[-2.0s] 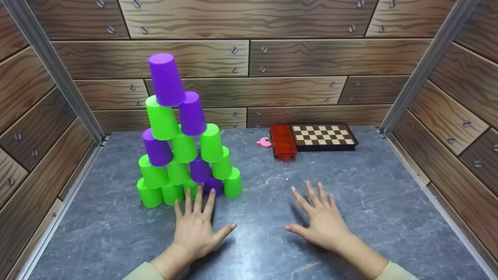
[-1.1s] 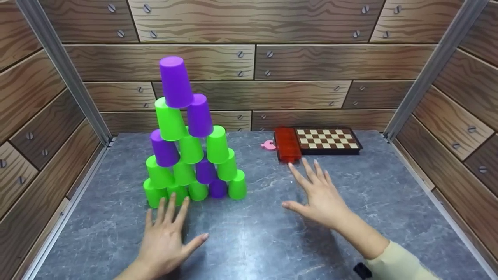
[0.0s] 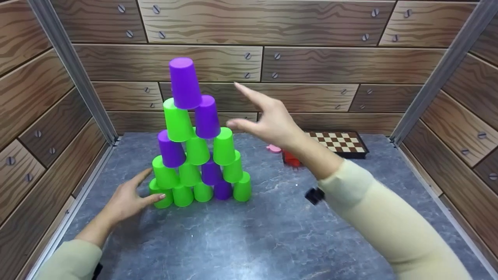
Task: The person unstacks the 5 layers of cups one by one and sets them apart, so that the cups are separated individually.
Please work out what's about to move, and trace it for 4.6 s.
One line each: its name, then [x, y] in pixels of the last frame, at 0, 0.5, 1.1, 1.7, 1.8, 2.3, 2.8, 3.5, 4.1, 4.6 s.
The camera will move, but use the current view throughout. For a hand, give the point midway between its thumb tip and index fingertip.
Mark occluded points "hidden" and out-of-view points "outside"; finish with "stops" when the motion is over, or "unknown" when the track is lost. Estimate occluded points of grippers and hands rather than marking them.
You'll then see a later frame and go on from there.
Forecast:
purple plastic cup: [185, 83] [185, 83] [187, 81] [253, 80] [268, 87] [328, 120] [351, 150] [356, 165] [358, 168] [356, 172]
right hand: [239, 108] [204, 82] [197, 87] [262, 88] [276, 93] [332, 126] [355, 154] [358, 167] [362, 170] [368, 150]

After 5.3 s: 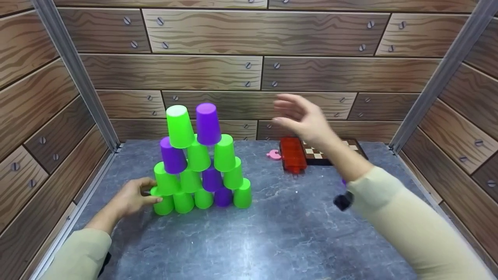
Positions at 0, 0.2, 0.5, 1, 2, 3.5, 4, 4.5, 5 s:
purple plastic cup: [208, 124] [208, 124] [208, 124] [208, 124] [282, 110] [370, 177] [368, 191] stops
right hand: [283, 114] [253, 109] [222, 109] [212, 118] [288, 106] [375, 174] [374, 187] stops

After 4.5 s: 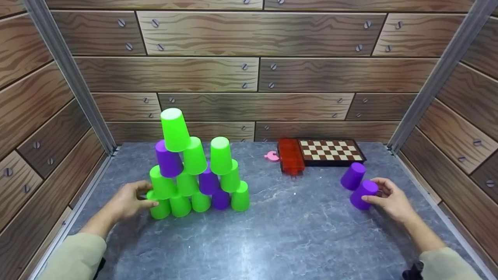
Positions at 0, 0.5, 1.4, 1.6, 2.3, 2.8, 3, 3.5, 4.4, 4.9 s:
green plastic cup: [175, 130] [175, 130] [175, 130] [175, 130] [175, 130] [175, 130] [176, 129] [187, 121] [300, 134] [339, 160]
right hand: [371, 190] [371, 188] [374, 165] [363, 149] [227, 116] [180, 121] [178, 125] [193, 117] [306, 131] [345, 157]

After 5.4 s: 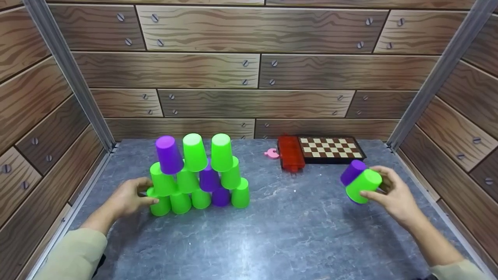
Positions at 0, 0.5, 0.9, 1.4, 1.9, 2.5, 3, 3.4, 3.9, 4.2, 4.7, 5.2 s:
green plastic cup: [363, 186] [372, 202] stops
green plastic cup: [222, 152] [222, 152] [222, 152] [222, 152] [222, 152] [222, 152] [222, 152] [222, 152] [220, 151] [236, 142] [291, 138] [328, 151]
right hand: [369, 183] [377, 198] [375, 202] [375, 201] [381, 181] [306, 139] [238, 139] [226, 145] [228, 145] [243, 138] [298, 135] [335, 148]

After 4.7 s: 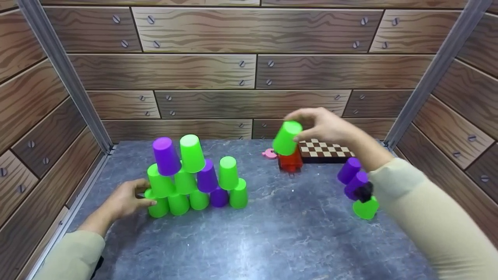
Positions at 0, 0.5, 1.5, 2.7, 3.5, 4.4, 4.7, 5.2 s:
green plastic cup: [287, 138] [325, 151] [327, 171] stops
green plastic cup: [192, 153] [192, 153] [192, 153] [192, 153] [192, 153] [192, 152] [203, 145] [251, 135]
right hand: [295, 135] [332, 147] [333, 167] [289, 137] [204, 141] [196, 145] [208, 137] [257, 128]

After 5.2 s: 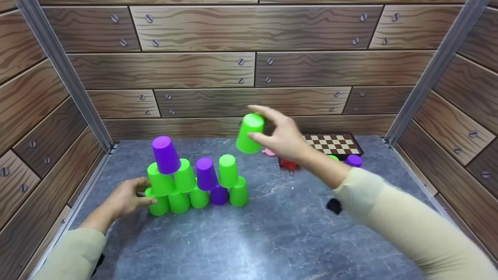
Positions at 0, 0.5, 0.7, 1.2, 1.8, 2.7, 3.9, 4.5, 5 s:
green plastic cup: [250, 133] [298, 137] [311, 145] [326, 166] [333, 179] [336, 185] [334, 186] [334, 186] hidden
right hand: [256, 126] [304, 132] [316, 140] [331, 162] [338, 176] [340, 182] [341, 178] [303, 147] [220, 132]

